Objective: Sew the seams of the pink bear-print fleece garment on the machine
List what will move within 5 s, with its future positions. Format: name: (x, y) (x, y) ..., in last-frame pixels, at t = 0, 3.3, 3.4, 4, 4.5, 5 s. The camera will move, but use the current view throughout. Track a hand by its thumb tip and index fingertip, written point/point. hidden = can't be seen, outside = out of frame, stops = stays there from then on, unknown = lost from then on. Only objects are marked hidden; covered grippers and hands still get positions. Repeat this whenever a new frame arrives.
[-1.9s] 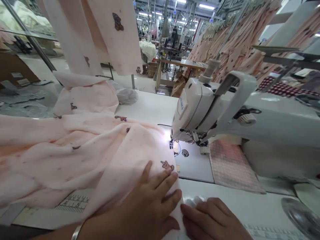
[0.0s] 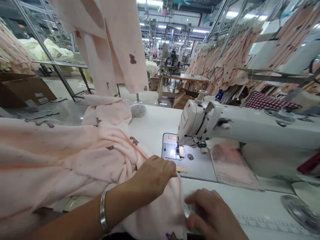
pink bear-print fleece garment: (98, 167) (99, 170) (101, 170) (103, 166) (110, 159) (114, 160)
left hand: (173, 170)/(169, 170) (171, 155)/(171, 158) (172, 154)/(172, 155) (177, 184)/(178, 167) (177, 168)/(179, 157) (174, 175)/(172, 177)

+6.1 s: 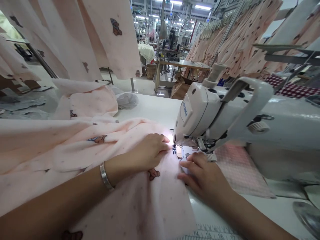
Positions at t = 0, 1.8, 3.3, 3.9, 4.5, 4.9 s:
pink bear-print fleece garment: (95, 160) (90, 140) (88, 154) (91, 144) (94, 146) (94, 146)
left hand: (166, 150)/(169, 152) (175, 145)/(174, 130) (171, 191)/(168, 191) (170, 159)/(173, 151) (172, 163)/(170, 167) (174, 160)/(171, 164)
right hand: (180, 173)/(181, 167) (190, 152)/(185, 154) (178, 190)/(177, 195) (180, 167)/(175, 167) (195, 151)/(187, 158) (188, 161)/(185, 155)

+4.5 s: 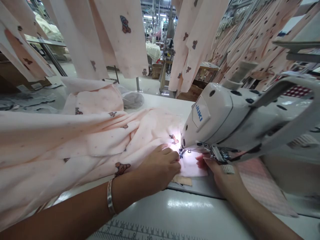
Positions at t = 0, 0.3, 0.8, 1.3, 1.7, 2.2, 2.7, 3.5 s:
pink bear-print fleece garment: (98, 147) (98, 146) (95, 143) (93, 164) (91, 161) (61, 184) (68, 187) (88, 172)
left hand: (178, 168)/(176, 173) (181, 166)/(177, 170) (172, 167)/(177, 153) (187, 206)/(174, 164) (177, 157)/(178, 149) (160, 173)/(160, 150) (177, 210)/(180, 194) (174, 173)/(173, 155)
right hand: (204, 158)/(195, 165) (196, 168)/(192, 161) (200, 163)/(197, 159) (187, 184)/(181, 179) (187, 182)/(181, 176) unknown

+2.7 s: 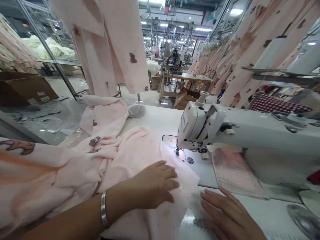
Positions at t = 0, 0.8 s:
pink bear-print fleece garment: (98, 173) (108, 166)
left hand: (174, 191)/(177, 182) (172, 167)/(172, 154)

